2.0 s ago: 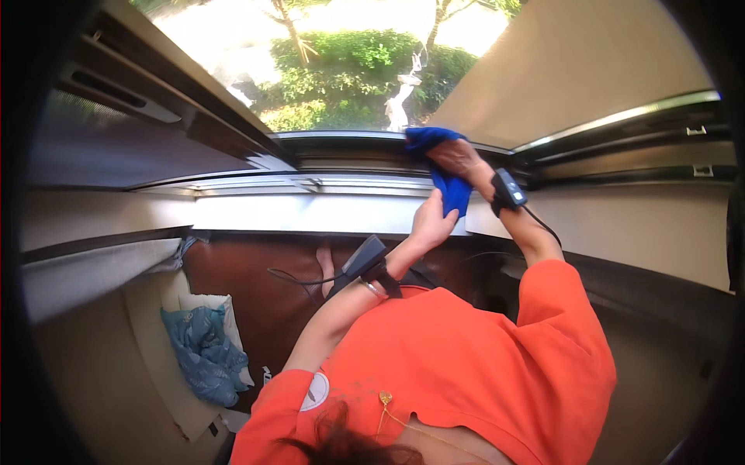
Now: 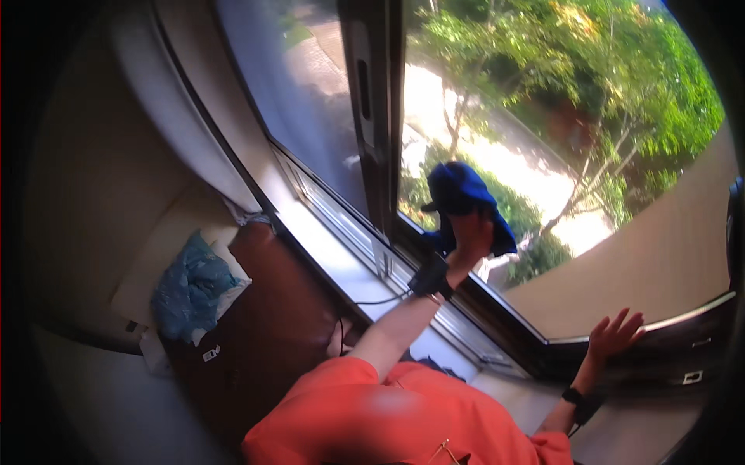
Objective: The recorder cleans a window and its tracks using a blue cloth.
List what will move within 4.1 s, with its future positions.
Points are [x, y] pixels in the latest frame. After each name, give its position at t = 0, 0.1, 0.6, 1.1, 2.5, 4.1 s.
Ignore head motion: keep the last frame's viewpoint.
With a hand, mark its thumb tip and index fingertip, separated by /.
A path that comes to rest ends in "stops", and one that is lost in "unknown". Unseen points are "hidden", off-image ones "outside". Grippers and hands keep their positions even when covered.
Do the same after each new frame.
blue cloth: [466, 207] [465, 208] [475, 207] [426, 176] [413, 200] [570, 357]
left hand: [488, 216]/[484, 203] [489, 226]/[487, 208] [504, 223]/[499, 199] [441, 183]/[443, 169] [419, 202]/[409, 186] [617, 168]/[631, 113]
right hand: [609, 317]/[628, 306] [612, 312]/[632, 301] [598, 293]/[634, 285] [608, 301]/[644, 295] [598, 289]/[631, 275] [544, 321]/[552, 327]

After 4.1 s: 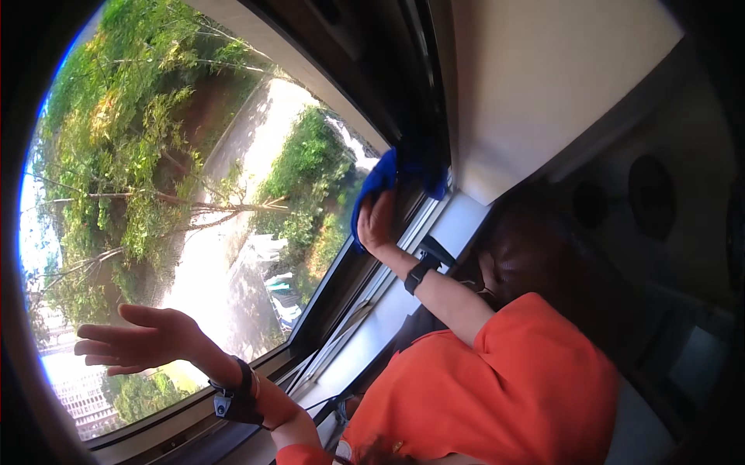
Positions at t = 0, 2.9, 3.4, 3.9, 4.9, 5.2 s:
blue cloth: [390, 186] [169, 361] [194, 391] [107, 300] hidden hidden
left hand: [118, 305]/[78, 323] [206, 417]/[193, 394] [198, 382]/[186, 379] [130, 263]/[89, 271] unknown
right hand: [366, 187]/[375, 169] [179, 365]/[156, 368] [189, 272]/[161, 272] [207, 197]/[167, 153] [232, 218]/[194, 195] [227, 232]/[187, 218]

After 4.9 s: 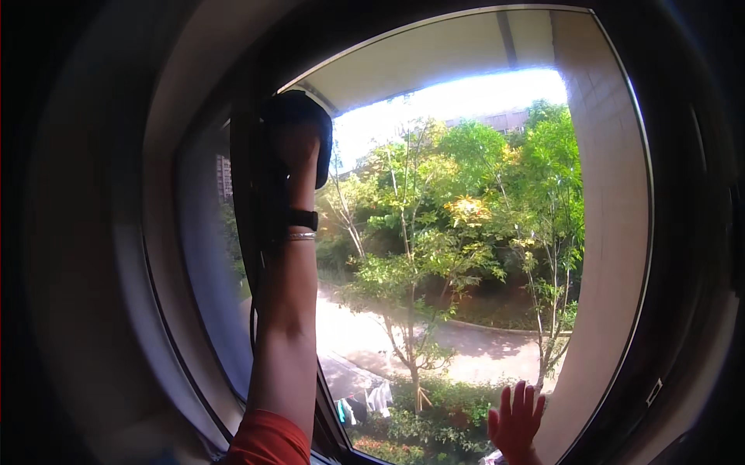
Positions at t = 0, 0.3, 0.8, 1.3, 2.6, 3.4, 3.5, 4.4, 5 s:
blue cloth: [297, 128] [341, 62] [556, 15] [314, 77] [234, 422] [199, 445] [206, 453] outside outside
sliding mesh screen panel: [215, 267] [215, 267] [215, 267] [215, 267] [182, 357] [237, 343] [253, 348] [272, 343] [296, 380]
sliding glass window sash: hidden hidden hidden hidden [244, 339] [244, 339] [244, 339] [258, 345] [263, 380]
left hand: [302, 121]/[292, 126] [382, 47]/[370, 57] [578, 13]/outside [319, 66]/[313, 67] [242, 411]/[251, 389] [203, 442]/[215, 435] [208, 449]/[220, 444] outside outside
right hand: [491, 412]/[505, 388] [477, 410]/[487, 385] [474, 410]/[485, 384] [476, 409]/[485, 383] [334, 426]/[348, 403] [328, 421]/[326, 397] [342, 429]/[342, 404] [369, 430]/[368, 408] [388, 443]/[390, 418]

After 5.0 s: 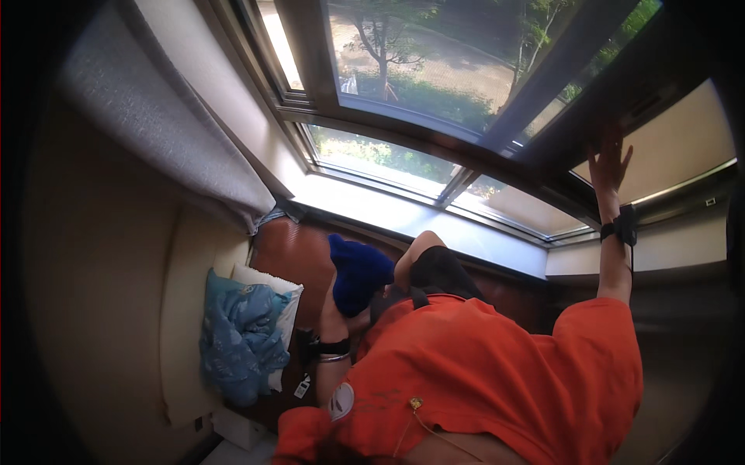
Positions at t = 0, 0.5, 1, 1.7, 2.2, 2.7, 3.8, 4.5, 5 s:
blue cloth: [359, 272] [357, 237] [332, 88] [357, 28] [345, 32] [338, 37] [336, 45] [328, 51] [336, 50]
sliding mesh screen panel: [477, 52] [518, 36] outside [554, 10] [637, 94] [638, 86] stops
sliding glass window sash: [466, 52] [503, 28] outside outside outside outside outside outside outside
left hand: [362, 279]/[370, 274] [353, 230]/[359, 226] [346, 79]/[332, 58] [366, 17]/[364, 5] [358, 23]/[358, 11] [360, 30]/[357, 28] [323, 30]/[314, 15] [314, 34]/[309, 19] [333, 36]/[329, 25]
right hand: [595, 147]/[610, 126] [612, 161]/[632, 149] [586, 130]/[612, 121] [596, 141]/[622, 134] [620, 175]/[643, 174] [522, 112]/[545, 92] [406, 51]/[429, 28] [379, 48]/[404, 24] [364, 49]/[397, 23]

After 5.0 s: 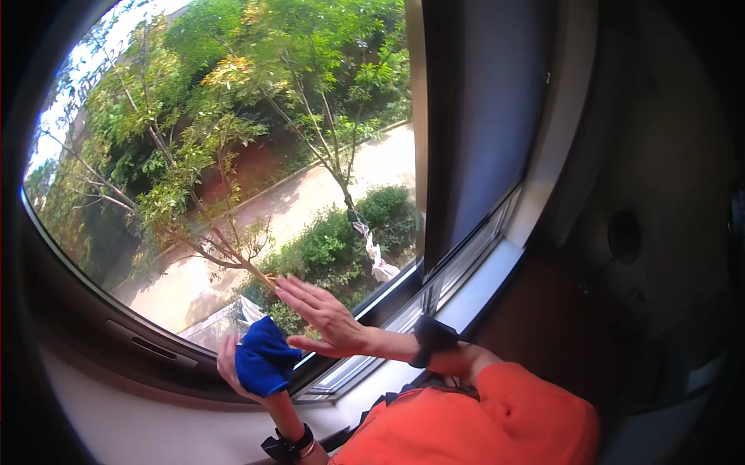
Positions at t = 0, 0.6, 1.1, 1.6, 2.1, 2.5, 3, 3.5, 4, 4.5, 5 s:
blue cloth: [265, 356] [339, 268] [356, 235] [325, 305] [317, 269] [381, 266] [363, 259] [371, 270] [304, 249] [206, 64] [327, 252]
left hand: [249, 349]/[231, 339] [332, 313]/[322, 267] [315, 259]/[309, 246] [164, 163]/[213, 133] [246, 256]/[279, 231] [379, 294]/[382, 289] [291, 262]/[301, 244] [211, 295]/[212, 297] [298, 259]/[234, 252] unknown
right hand: [292, 341]/[282, 288] [373, 148]/[354, 161] [328, 125]/[302, 141] [367, 288]/[340, 302] [392, 235]/[340, 217] [381, 210]/[351, 190] [403, 198]/[381, 182] [444, 181]/[448, 179] [312, 235]/[319, 175] unknown

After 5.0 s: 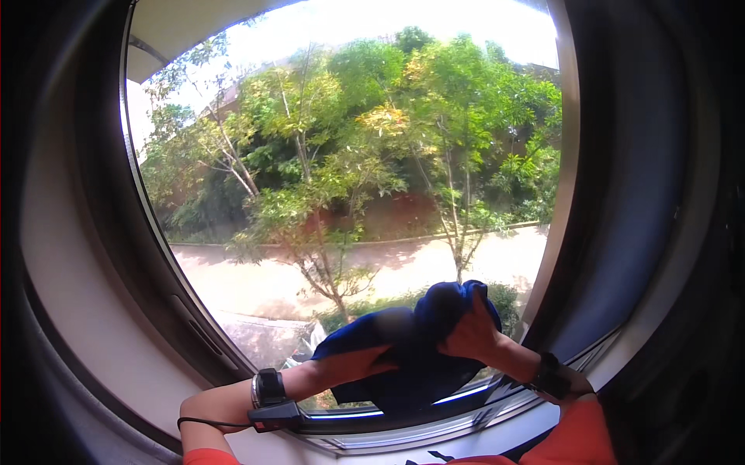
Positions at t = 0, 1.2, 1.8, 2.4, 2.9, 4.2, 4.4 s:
blue cloth: [410, 346] [466, 327] [506, 122] outside [188, 28] [382, 299] [270, 105]
sliding glass window sash: [349, 174] [349, 174] [349, 174] [349, 174] [349, 174] [358, 138] [349, 143]
left hand: [393, 359]/[400, 324] [450, 350]/[466, 309] [511, 87]/[520, 48] outside [135, 18]/[126, 26] [369, 289]/[343, 225] [223, 65]/[202, 46]
right hand: [428, 335]/[419, 299] [494, 284]/[510, 278] [532, 17]/[545, 2] outside outside [396, 290]/[368, 245] [267, 25]/[287, 3]

